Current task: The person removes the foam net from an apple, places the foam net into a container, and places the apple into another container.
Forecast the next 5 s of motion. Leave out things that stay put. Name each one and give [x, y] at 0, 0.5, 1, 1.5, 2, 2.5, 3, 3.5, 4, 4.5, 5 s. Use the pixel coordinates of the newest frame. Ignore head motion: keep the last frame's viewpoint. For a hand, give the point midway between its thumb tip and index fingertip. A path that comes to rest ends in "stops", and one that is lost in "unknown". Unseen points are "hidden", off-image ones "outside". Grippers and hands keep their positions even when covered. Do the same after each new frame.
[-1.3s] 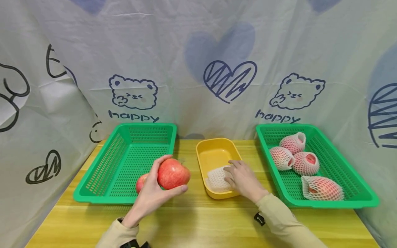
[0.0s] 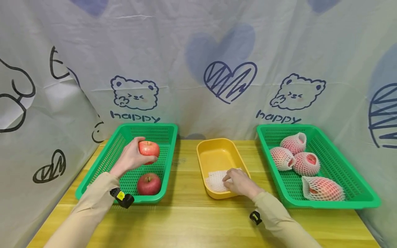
red apple: [149, 151] [154, 153] [156, 155] [159, 161] [160, 163] [160, 163] [160, 164] [156, 166] stops
left hand: [152, 146] [158, 150] [159, 153] [161, 159] [161, 159] [160, 159] [160, 160] [162, 157] [167, 143] [189, 164] [197, 185]
right hand: [222, 179] [222, 180] [221, 180] [221, 180] [221, 179] [221, 173] [225, 168] [233, 166] [247, 160] [276, 165] [298, 171]

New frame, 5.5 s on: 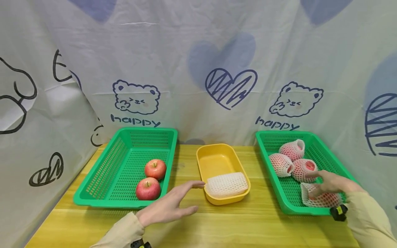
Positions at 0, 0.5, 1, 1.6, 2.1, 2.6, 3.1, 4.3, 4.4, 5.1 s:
red apple: [323, 196] [321, 196] [320, 194] [320, 194] [313, 175] [290, 158] [249, 163] [219, 178] [218, 178] [210, 176]
white foam net: [319, 196] [318, 196] [316, 194] [316, 193] [310, 175] [287, 158] [252, 163] [220, 178] [219, 178] [212, 176]
left hand: [200, 192] [202, 193] [202, 193] [200, 191] [200, 189] [201, 185] [207, 174] [208, 178] [208, 178] [202, 174]
right hand: [300, 182] [307, 191] [306, 191] [306, 186] [304, 170] [285, 155] [250, 161] [222, 174] [221, 175] [219, 177]

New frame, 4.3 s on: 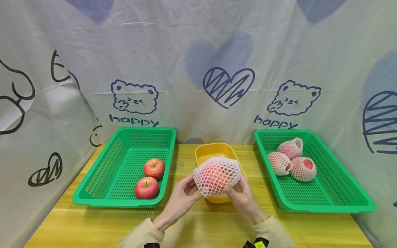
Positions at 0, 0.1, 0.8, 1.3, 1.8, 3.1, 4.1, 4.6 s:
red apple: [216, 176] [215, 176] [208, 175] [207, 175] [206, 177] [200, 182] [197, 182] [193, 182]
white foam net: [217, 176] [216, 176] [209, 174] [209, 174] [209, 175] [212, 180] [219, 173] [222, 160]
left hand: [206, 177] [206, 177] [201, 173] [201, 173] [200, 173] [204, 178] [200, 174] [196, 173]
right hand: [220, 173] [219, 173] [217, 176] [214, 178] [213, 180] [215, 179] [227, 169] [228, 158]

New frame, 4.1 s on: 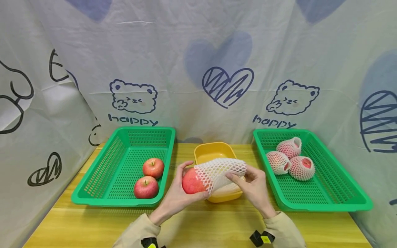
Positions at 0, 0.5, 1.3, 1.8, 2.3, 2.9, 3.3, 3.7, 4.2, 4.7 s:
red apple: [196, 181] [192, 181] [190, 182] [191, 182] [191, 182] [189, 183] [188, 182] [186, 181] [183, 179] [177, 176]
white foam net: [218, 172] [221, 160] [216, 161] [219, 157] [216, 159] [215, 159] [213, 161] [214, 161] [215, 160] [218, 161]
left hand: [199, 173] [196, 172] [194, 174] [195, 174] [194, 175] [192, 175] [191, 174] [190, 174] [187, 171] [183, 169]
right hand: [226, 169] [227, 158] [218, 155] [226, 152] [221, 154] [217, 156] [211, 161] [211, 166] [212, 159] [220, 161]

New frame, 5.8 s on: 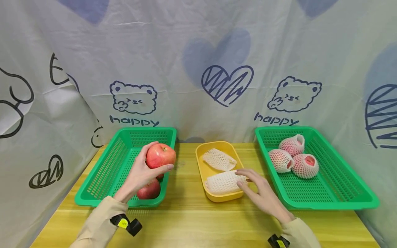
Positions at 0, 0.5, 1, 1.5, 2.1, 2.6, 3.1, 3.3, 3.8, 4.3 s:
red apple: [161, 157] [153, 142] [154, 138] [158, 142] [161, 152] stops
left hand: [166, 152] [157, 137] [157, 134] [158, 139] [160, 148] [159, 150] unknown
right hand: [234, 174] [239, 181] [247, 187] [249, 190] [248, 195] [247, 195] [247, 191] [250, 188] [263, 173] [275, 156]

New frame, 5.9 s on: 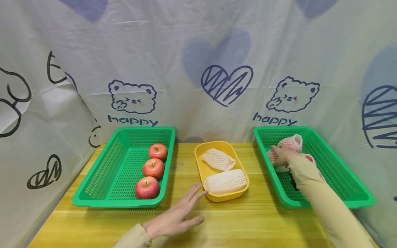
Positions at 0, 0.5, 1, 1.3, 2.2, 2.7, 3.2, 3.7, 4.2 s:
apple in white foam net: [278, 159] [278, 158] [278, 157] [279, 154] [270, 145] [257, 161] [237, 183] [229, 192] [223, 196]
right hand: [267, 155] [267, 156] [268, 153] [271, 149] [263, 139] [249, 155] [231, 178] [222, 188] [218, 194]

